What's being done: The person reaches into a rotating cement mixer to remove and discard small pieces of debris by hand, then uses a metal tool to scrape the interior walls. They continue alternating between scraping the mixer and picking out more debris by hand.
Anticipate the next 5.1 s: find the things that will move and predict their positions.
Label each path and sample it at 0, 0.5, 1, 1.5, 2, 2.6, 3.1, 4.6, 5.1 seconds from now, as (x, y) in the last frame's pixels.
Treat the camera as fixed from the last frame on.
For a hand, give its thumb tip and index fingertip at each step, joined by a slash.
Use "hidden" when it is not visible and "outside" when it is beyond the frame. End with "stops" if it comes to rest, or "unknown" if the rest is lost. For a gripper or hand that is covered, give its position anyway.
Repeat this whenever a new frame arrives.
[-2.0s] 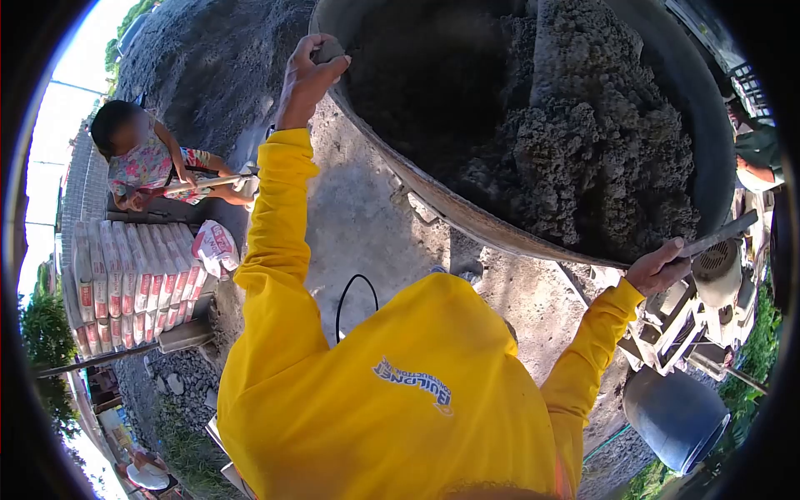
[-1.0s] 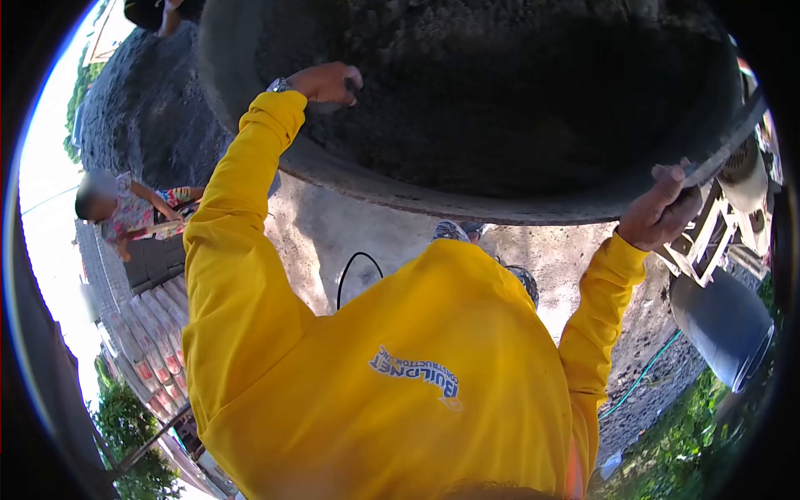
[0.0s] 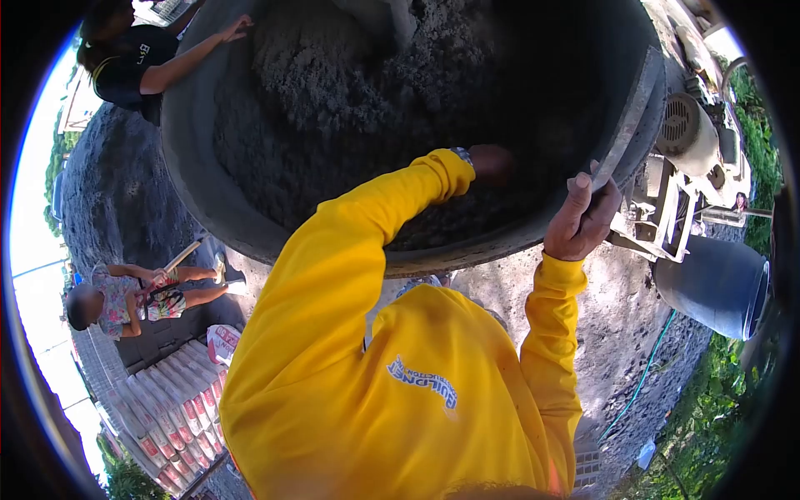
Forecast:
flat metal scraper bar: (628, 120) (622, 114) (622, 114) (608, 113) (592, 109) (650, 252) (515, 412) (552, 340) (540, 314)
grey lump of cement debris: (430, 174) (446, 186) (468, 202) (404, 218) (382, 254) (357, 322) (462, 296) hidden hidden
left hand: (504, 181)/(508, 174) (501, 179)/(505, 169) (456, 211)/(478, 200) (422, 200)/(434, 188) (407, 256)/(417, 229) (344, 323)/(358, 283) (477, 283)/(480, 286) (419, 338)/(418, 323) (248, 271)/(254, 248)
right hand: (587, 181)/(596, 168) (584, 175)/(597, 167) (590, 180)/(598, 171) (581, 185)/(596, 177) (568, 183)/(587, 169) (626, 285)/(610, 271) (512, 412)/(497, 413) (554, 347)/(546, 357) (540, 322)/(536, 334)

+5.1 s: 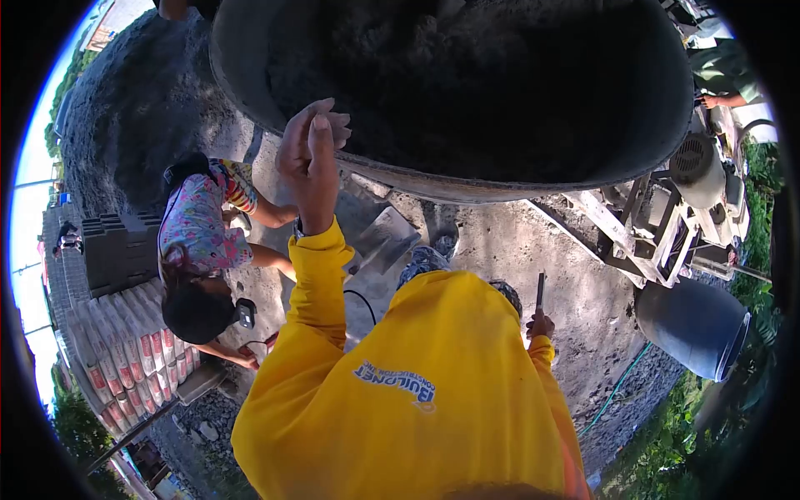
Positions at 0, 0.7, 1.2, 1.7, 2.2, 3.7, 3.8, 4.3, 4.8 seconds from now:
flat metal scraper bar: (540, 296) (551, 308) (582, 290) (599, 272) (597, 263) (547, 339) (544, 348) (517, 379) (466, 433)
grey lump of cement debris: hidden hidden hidden hidden (617, 153) (621, 166) (613, 159) (675, 232) (566, 460)
left hand: (319, 119)/(330, 105) (448, 133)/(452, 121) (531, 153)/(535, 135) (555, 157)/(546, 159) (630, 161)/(613, 165) (630, 175)/(613, 171) (620, 157)/(611, 163) (693, 224)/(688, 218) (576, 459)/(569, 460)
right hand: (540, 303)/(532, 316) (549, 317)/(540, 330) (585, 297)/(576, 312) (603, 278)/(593, 293) (601, 271)/(591, 285) (539, 346)/(525, 353) (538, 355)/(523, 360) (507, 384)/(496, 387) (461, 434)/(447, 431)

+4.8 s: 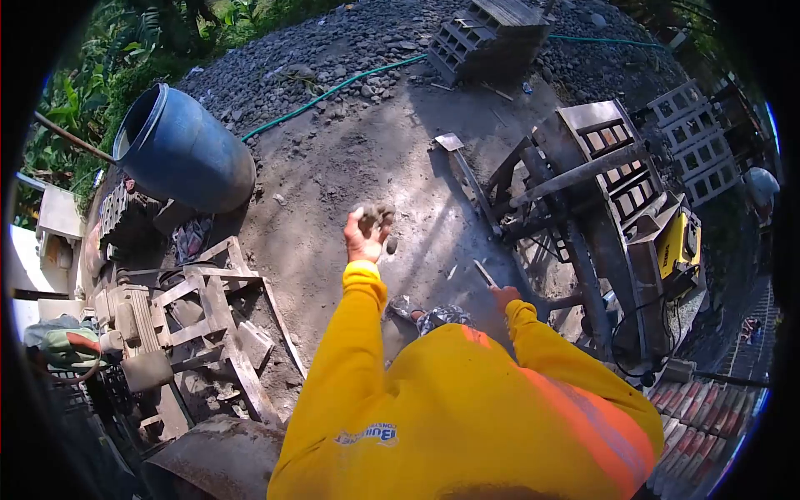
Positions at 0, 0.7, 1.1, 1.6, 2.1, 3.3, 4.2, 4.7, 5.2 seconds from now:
flat metal scraper bar: (485, 275) (485, 281) (422, 248) (379, 292) (290, 368) hidden hidden hidden hidden
left hand: (359, 208)/(370, 210) (327, 350)/(327, 357) (497, 264)/(483, 206) (269, 451)/(255, 454) outside outside outside outside (402, 474)/(377, 466)
right hand: (488, 287)/(501, 292) (488, 294)/(500, 300) (437, 268)/(447, 270) (384, 291)/(402, 287) (291, 367)/(307, 356) (193, 315)/(203, 312) (223, 363)/(224, 356) (264, 455)/(267, 452) (353, 435)/(347, 427)

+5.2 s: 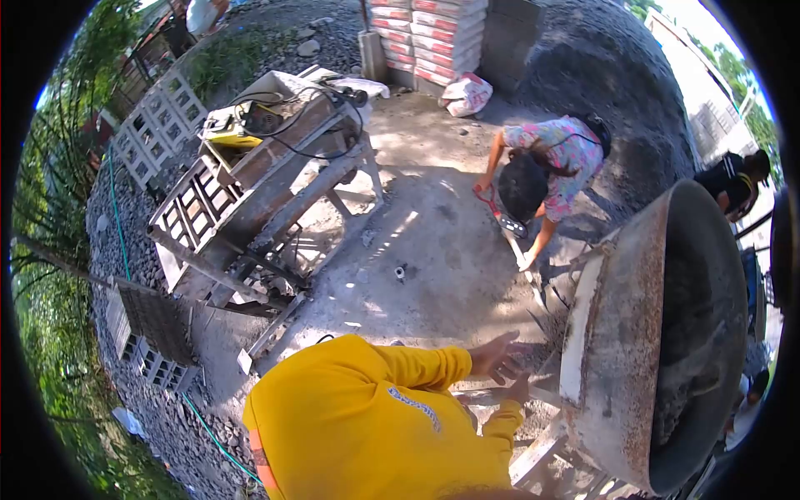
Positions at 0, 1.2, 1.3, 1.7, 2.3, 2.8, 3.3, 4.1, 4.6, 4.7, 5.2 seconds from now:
left hand: (518, 333)/(528, 351) (377, 267)/(377, 271) (380, 262)/(380, 266) (371, 258)/(373, 266) (412, 149)/(412, 156) (433, 97)/(431, 104) (398, 83)/(398, 88) (376, 65)/(376, 70) (405, 70)/(405, 72) (415, 68)/(415, 70) (432, 71)/(431, 76)
right hand: (518, 372)/(517, 375) (500, 297)/(504, 298) (499, 303)/(503, 299) (482, 265)/(481, 264) (498, 171)/(503, 172) (495, 116)/(500, 123) (467, 77)/(469, 76) (431, 50)/(432, 55) (467, 108)/(469, 107) (468, 108)/(471, 109) (481, 115)/(480, 120)

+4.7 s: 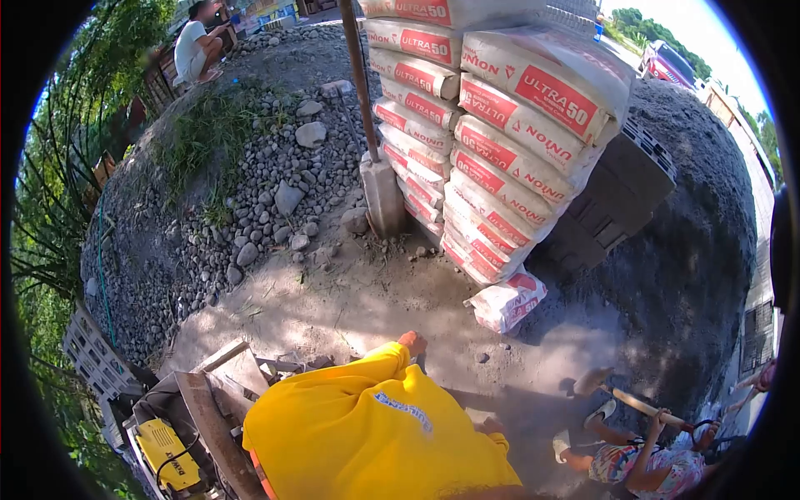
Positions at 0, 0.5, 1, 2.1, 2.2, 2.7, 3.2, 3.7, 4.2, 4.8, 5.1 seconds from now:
left hand: (419, 350)/(419, 348) (444, 371)/(442, 372) (479, 383)/(474, 384) (443, 359)/(439, 359) (449, 362)/(445, 364) (472, 389)/(469, 388) (489, 417)/(478, 420) (493, 423)/(494, 409) (493, 426)/(491, 418) (479, 405)/(475, 400) (469, 396)/(466, 391)
right hand: (479, 427)/(484, 422) (488, 452)/(485, 454) (473, 481)/(463, 481) (459, 480)/(453, 481) (462, 483)/(455, 484) (473, 492)/(468, 491) (489, 492)/(486, 492) outside outside/(466, 498) (473, 494)/(465, 496) (477, 484)/(472, 486)

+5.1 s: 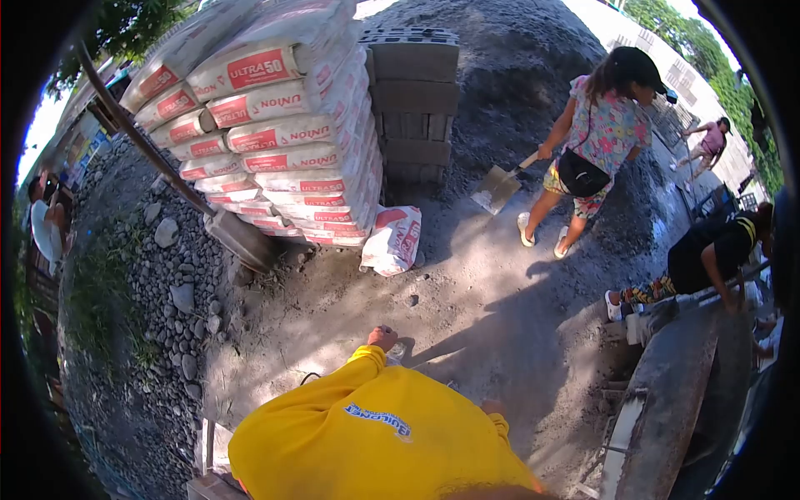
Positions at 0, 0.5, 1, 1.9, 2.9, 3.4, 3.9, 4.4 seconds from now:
left hand: (395, 334)/(392, 333) (363, 346)/(363, 347) (271, 284)/(265, 282) (313, 287)/(315, 293) (381, 362)/(374, 358) (422, 347)/(418, 338) (429, 349)/(426, 348) (496, 365)/(491, 365)
right hand: (481, 399)/(480, 404) (480, 369)/(480, 377) (483, 348)/(484, 356) (492, 352)/(493, 358) (502, 420)/(502, 423) (486, 449)/(483, 452) (507, 443)/(500, 444) (498, 471)/(491, 469)

